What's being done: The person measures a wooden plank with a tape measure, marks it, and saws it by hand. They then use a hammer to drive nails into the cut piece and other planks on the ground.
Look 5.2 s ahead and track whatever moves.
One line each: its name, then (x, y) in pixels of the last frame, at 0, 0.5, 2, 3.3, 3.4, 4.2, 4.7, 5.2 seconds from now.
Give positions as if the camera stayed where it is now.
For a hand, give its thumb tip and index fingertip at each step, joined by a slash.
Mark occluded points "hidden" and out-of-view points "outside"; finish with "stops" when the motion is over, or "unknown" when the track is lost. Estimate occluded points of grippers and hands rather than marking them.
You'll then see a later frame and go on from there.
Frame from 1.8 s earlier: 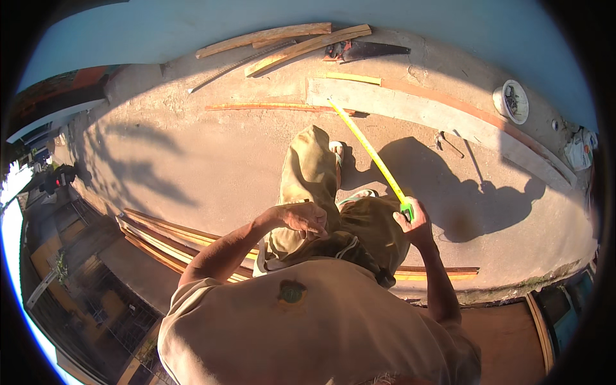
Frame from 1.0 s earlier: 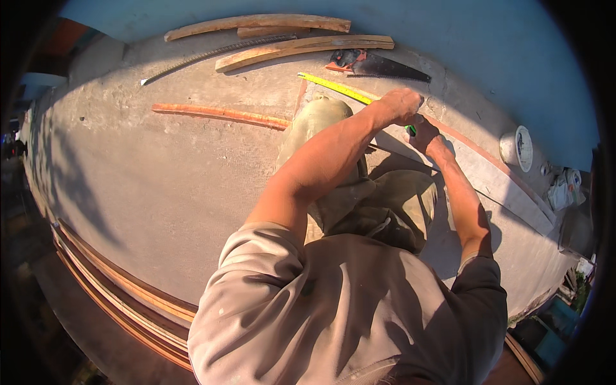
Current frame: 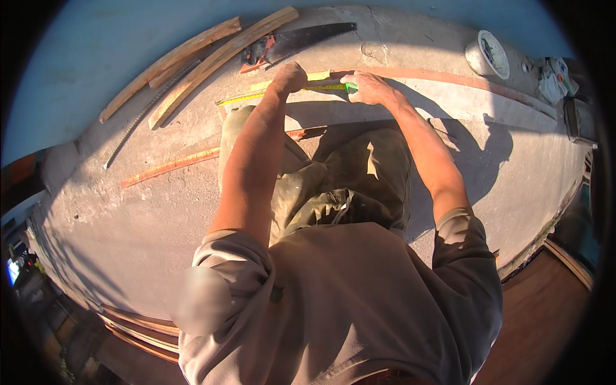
green tape measure: (351, 88) (346, 85) (410, 147) (407, 27) stops
hand saw with orange handle: (294, 42) (294, 42) (294, 42) (313, 45) (319, 42) (471, 116) (437, 168) (381, 158)
long whitish board: (424, 99) (424, 99) (424, 99) (424, 99) (424, 99) (400, 98) (445, 115) (415, 103)
left hand: (299, 80)/(296, 79) (287, 81)/(293, 80) (301, 85)/(294, 83) (302, 95)/(292, 97) (302, 98)/(292, 101) (305, 77)/(286, 81) (318, 88)/(290, 89) (322, 79)/(297, 78)
right hand: (353, 99)/(345, 80) (351, 96)/(342, 80) (402, 155)/(411, 125) (262, 75)/(260, 66) (267, 71)/(266, 64) (502, 189)/(503, 167) (444, 231)/(456, 212) (397, 219)/(402, 204)

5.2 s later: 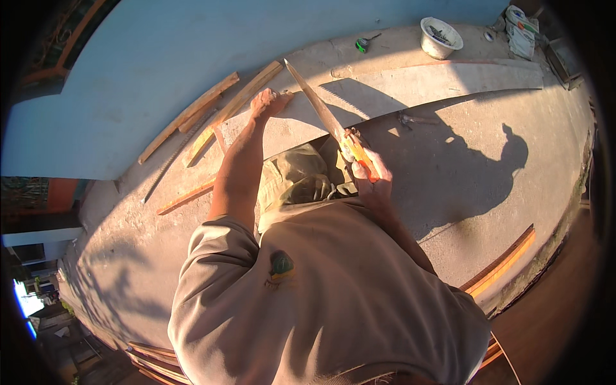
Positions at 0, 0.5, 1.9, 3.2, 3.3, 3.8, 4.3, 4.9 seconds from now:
hand saw with orange handle: (332, 125) (322, 132) (342, 106) (348, 120) (341, 103) (340, 110) (348, 121) (350, 121)
left hand: (292, 96)/(277, 102) (292, 96)/(278, 101) (316, 88)/(301, 95) (313, 107)/(300, 95) (314, 107)/(299, 97) (317, 115)/(301, 103) stops
right hand: (356, 164)/(358, 152) (344, 172)/(345, 163) (356, 141)/(359, 135) (365, 157)/(368, 148) (355, 139)/(359, 133) (360, 141)/(361, 139) (371, 164)/(372, 156) (375, 153)/(375, 151)

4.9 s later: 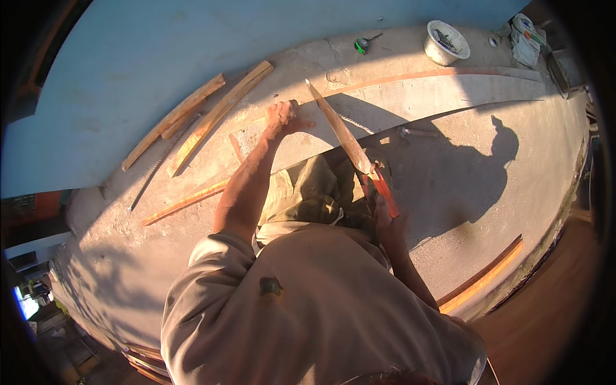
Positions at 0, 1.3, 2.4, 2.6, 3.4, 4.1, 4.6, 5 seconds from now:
hand saw with orange handle: (353, 151) (348, 153) (342, 143) (320, 106) (347, 160) (321, 115) (328, 124) (319, 112)
right hand: (377, 187)/(377, 183) (371, 192)/(369, 192) (356, 174)/(358, 175) (335, 123)/(339, 129) (366, 193)/(368, 187) (342, 149)/(347, 151) (346, 155)/(350, 158) (337, 137)/(343, 142)

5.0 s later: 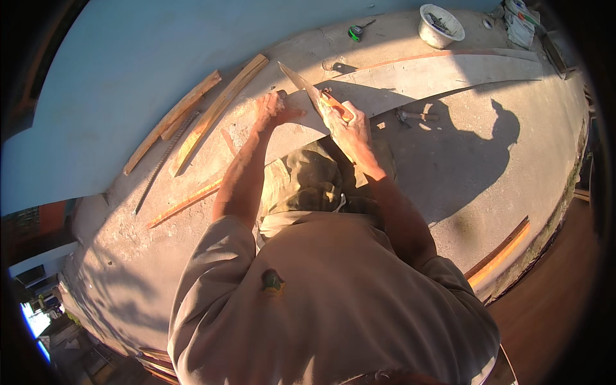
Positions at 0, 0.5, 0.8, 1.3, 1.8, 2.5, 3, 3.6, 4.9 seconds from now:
hand saw with orange handle: (316, 98) (328, 117) (352, 152) (355, 155) (354, 154) (339, 133) (348, 148) (358, 165) (331, 126)
right hand: (336, 122)/(342, 126) (353, 147)/(357, 150) (370, 174)/(372, 175) (376, 185)/(375, 180) (373, 183)/(373, 185) (359, 162)/(364, 164) (371, 180)/(373, 181) (384, 201)/(384, 198) (347, 148)/(353, 151)

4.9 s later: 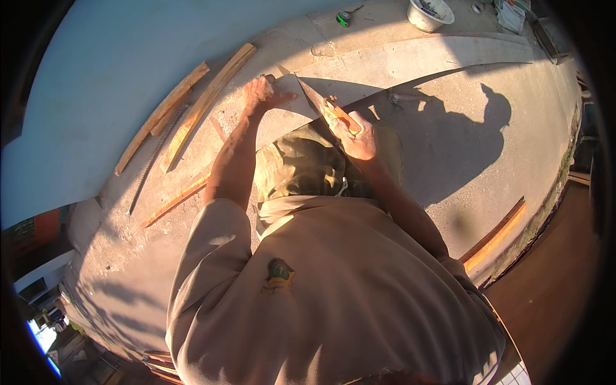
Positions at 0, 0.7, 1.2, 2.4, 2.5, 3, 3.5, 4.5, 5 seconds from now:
hand saw with orange handle: (324, 108) (351, 149) (338, 129) (337, 145) (351, 164) (345, 156) (324, 126) (321, 118) (396, 112)
long whitish board: (368, 73) (367, 71) (363, 73) (357, 77) (358, 79) (356, 76) (357, 75) (374, 52) (374, 52)
short whitish board piece: hidden hidden hidden hidden hidden hidden hidden (256, 120) (185, 130)
left hand: (293, 99)/(274, 88) (294, 101)/(275, 90) (292, 99)/(271, 90) (290, 100)/(270, 91) (290, 100)/(269, 91) (290, 99)/(270, 91) (289, 98)/(269, 90) (280, 90)/(258, 89) (164, 112)/(165, 119)
right hand: (342, 129)/(349, 132) (374, 172)/(373, 170) (362, 155)/(366, 157) (366, 176)/(368, 172) (375, 189)/(376, 185) (366, 176)/(368, 173) (345, 151)/(350, 154) (345, 145)/(350, 143) (423, 153)/(420, 152)

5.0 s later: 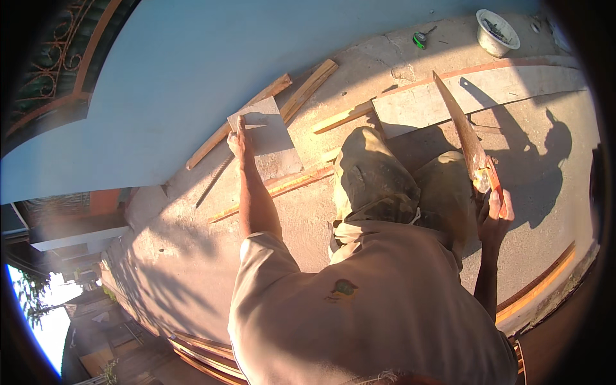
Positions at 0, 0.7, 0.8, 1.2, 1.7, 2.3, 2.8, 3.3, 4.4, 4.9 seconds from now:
hand saw with orange handle: (472, 146) (422, 57) (428, 54) (433, 45) (404, 50) stops
long whitish board: (472, 94) (472, 94) (472, 94) (472, 94) (472, 94) (477, 104) (482, 112) stops
short whitish board piece: (267, 140) (279, 172) (293, 155) (338, 130) (337, 134) (351, 131) stops
left hand: (247, 120)/(246, 126) (252, 188)/(266, 188) (265, 171)/(278, 172) (321, 149)/(327, 150) (322, 152)/(335, 158) (338, 152)/(347, 157) (335, 155)/(343, 161) (322, 152)/(319, 163) (328, 141)/(322, 147) (329, 143)/(329, 146)
right hand: (494, 193)/(491, 191) (426, 70)/(430, 75) (430, 66)/(436, 69) (427, 58)/(435, 59) (378, 86)/(389, 79) (395, 129)/(403, 120) (378, 118)/(377, 101) (371, 112)/(370, 104) (374, 104)/(375, 102) (374, 103)/(375, 103)

